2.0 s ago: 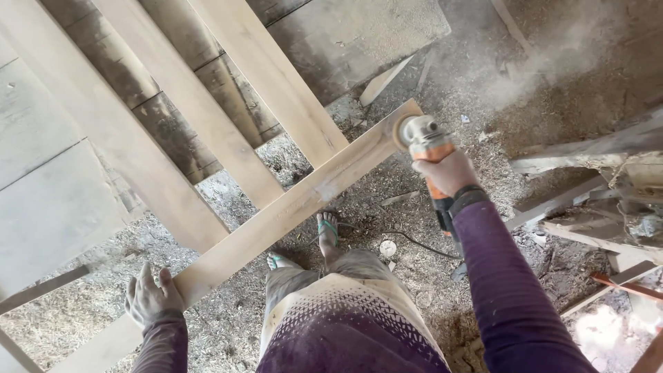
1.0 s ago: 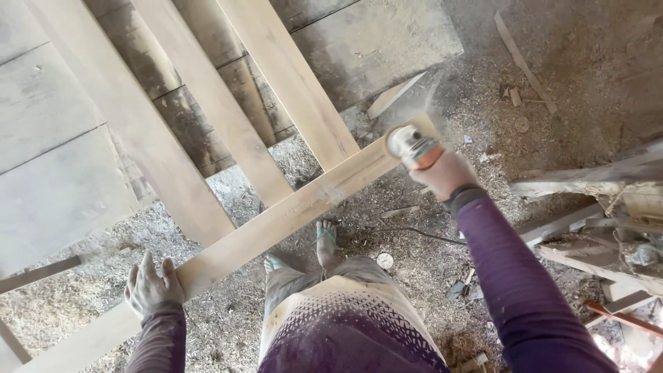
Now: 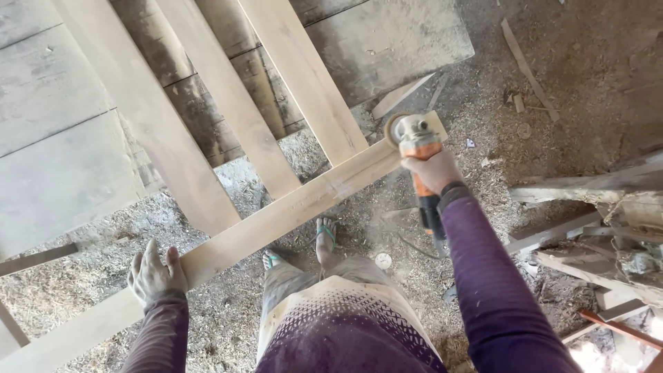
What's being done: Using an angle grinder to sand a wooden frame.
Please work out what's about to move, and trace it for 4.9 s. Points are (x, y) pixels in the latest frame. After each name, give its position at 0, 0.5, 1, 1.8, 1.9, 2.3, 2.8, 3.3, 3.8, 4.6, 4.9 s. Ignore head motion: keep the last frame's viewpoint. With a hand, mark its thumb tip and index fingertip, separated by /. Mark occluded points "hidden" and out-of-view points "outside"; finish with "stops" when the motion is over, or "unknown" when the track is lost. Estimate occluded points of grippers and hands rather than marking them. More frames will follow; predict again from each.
orange angle grinder: (423, 163) (355, 200) (386, 185) (303, 236) (329, 225) (371, 210) (395, 212) (282, 235) (190, 286) (303, 251) (194, 280)
left hand: (172, 243)/(151, 241) (176, 244)/(151, 241) (177, 244)/(154, 240) (176, 247)/(157, 238) (177, 247)/(158, 237) (178, 247)/(160, 238) (176, 248)/(158, 238) (147, 259)/(132, 246) (48, 310)/(33, 307) (56, 305)/(47, 295) (39, 320)/(38, 299)
right hand: (407, 164)/(412, 158) (349, 216)/(358, 201) (369, 190)/(376, 184) (298, 250)/(311, 236) (319, 242)/(333, 229) (357, 226)/(373, 216) (374, 209)/(386, 206) (267, 249)/(277, 236) (186, 307)/(201, 287) (282, 253)/(297, 244) (187, 300)/(200, 283)

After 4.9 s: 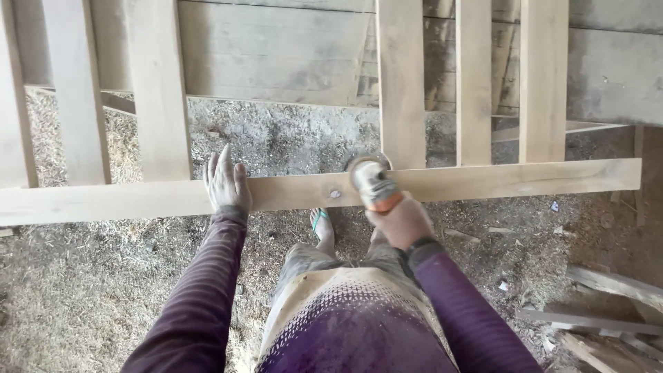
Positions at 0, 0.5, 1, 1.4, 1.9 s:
orange angle grinder: (382, 198) (348, 205) (430, 213) (529, 231) (385, 220)
left hand: (238, 163)/(226, 145) (240, 169)/(230, 148) (264, 176)/(246, 153) (276, 200)/(256, 174) (296, 274)/(275, 245)
right hand: (371, 211)/(382, 203) (340, 222)/(361, 206) (415, 230)/(439, 217) (509, 225)/(519, 224) (373, 240)/(390, 227)

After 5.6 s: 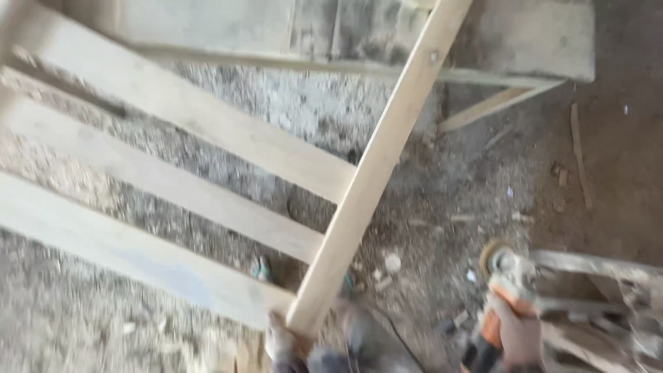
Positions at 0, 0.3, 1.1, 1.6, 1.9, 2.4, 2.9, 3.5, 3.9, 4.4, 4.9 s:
orange angle grinder: (504, 306) (550, 348) (453, 367) (475, 324) (475, 319) (478, 318) (474, 330) (482, 322) (475, 327) (473, 328) (424, 314)
slatted wooden frame: (197, 192) (228, 204) (370, 186) stops
left hand: (269, 355)/(270, 350) (364, 289)/(372, 300) (385, 183)/(381, 142) (379, 177)/(369, 157) (389, 183)/(371, 160) (389, 185)/(372, 161) (395, 187)/(376, 165) (395, 187)/(375, 165) (392, 188)/(369, 166) (395, 188)/(371, 167) (388, 186)/(365, 164)
right hand: (495, 304)/(493, 296) (534, 350)/(536, 341) (457, 363)/(450, 352) (483, 317)/(464, 306) (482, 313)/(465, 302) (485, 310)/(466, 297) (479, 319)/(460, 310) (488, 312)/(470, 301) (481, 317)/(462, 308) (480, 321)/(459, 309) (430, 311)/(420, 297)

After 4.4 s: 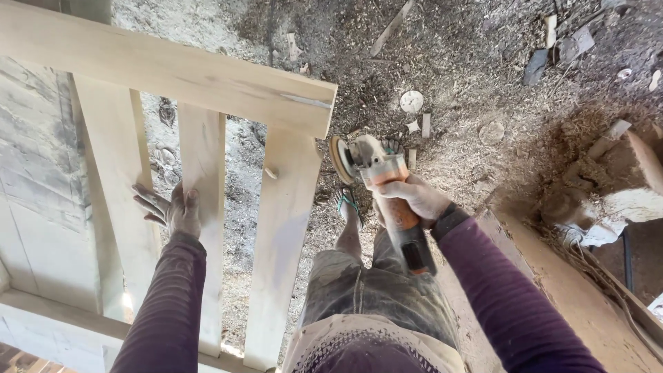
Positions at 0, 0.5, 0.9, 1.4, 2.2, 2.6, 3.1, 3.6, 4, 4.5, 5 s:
orange angle grinder: (392, 197) (345, 233) (339, 233) (336, 247) (338, 244) (344, 219) (333, 253) (323, 286) (343, 211) (333, 249) (321, 287)
left hand: (193, 193)/(186, 179) (194, 194)/(183, 181) (186, 192)/(183, 182) (182, 190)/(183, 181) (189, 193)/(181, 183) (190, 186)/(176, 176) (187, 183)/(176, 175) (193, 194)/(176, 181) (195, 284)/(182, 269) stops
right hand: (380, 193)/(370, 186) (341, 232)/(333, 219) (334, 234)/(326, 217) (328, 254)/(324, 232) (332, 248)/(325, 232) (339, 224)/(331, 206) (325, 262)/(319, 244) (315, 286)/(315, 271) (336, 215)/(334, 196) (324, 258)/(321, 239) (314, 296)/(312, 278)

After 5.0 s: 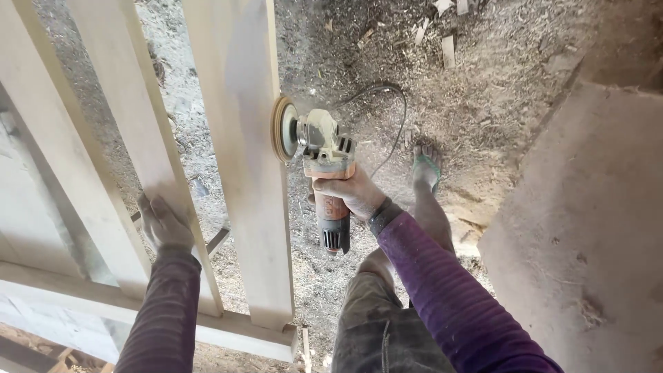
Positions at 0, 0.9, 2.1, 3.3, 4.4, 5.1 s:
orange angle grinder: (327, 176) (328, 273) (323, 305) (328, 309) (330, 303) (321, 303)
left hand: (150, 198)/(147, 187) (155, 192)/(149, 175) (194, 299)/(182, 280) (196, 297)/(188, 282) (196, 298)/(184, 278) (195, 308)/(188, 277)
right hand: (318, 188)/(312, 165) (319, 282)/(314, 268) (317, 318)/(316, 306) (314, 320)/(327, 299) (321, 308)/(338, 295) (320, 305)/(324, 298)

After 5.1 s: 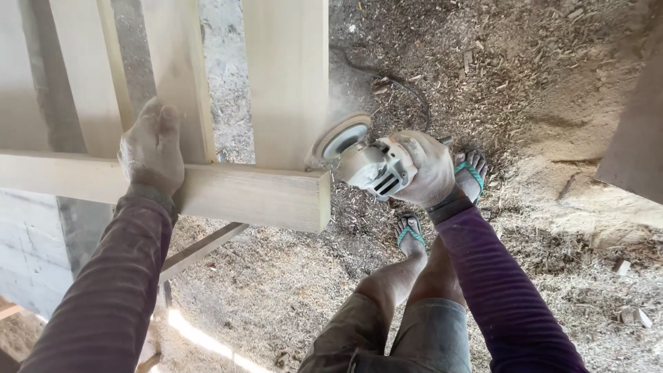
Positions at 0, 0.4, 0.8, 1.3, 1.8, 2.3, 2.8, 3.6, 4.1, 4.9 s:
orange angle grinder: (374, 164) (384, 159) (379, 162) (367, 166) (410, 161) (377, 243) (375, 245) (372, 246) (377, 270) (373, 245)
left hand: (167, 105)/(171, 100) (170, 104)/(153, 102) (169, 106)/(154, 101) (170, 107)/(163, 96) (171, 104)/(155, 97) (173, 101)/(165, 104) (173, 101)/(156, 99) (173, 87)/(168, 98) (173, 90)/(170, 101) (174, 97)/(168, 104)
right hand: (370, 181)/(380, 139) (370, 181)/(396, 134) (373, 189)/(388, 140) (364, 188)/(381, 136) (390, 184)/(420, 150) (370, 262)/(363, 240) (364, 262)/(358, 246) (364, 276)/(361, 253) (365, 286)/(360, 260) (363, 260)/(368, 232)

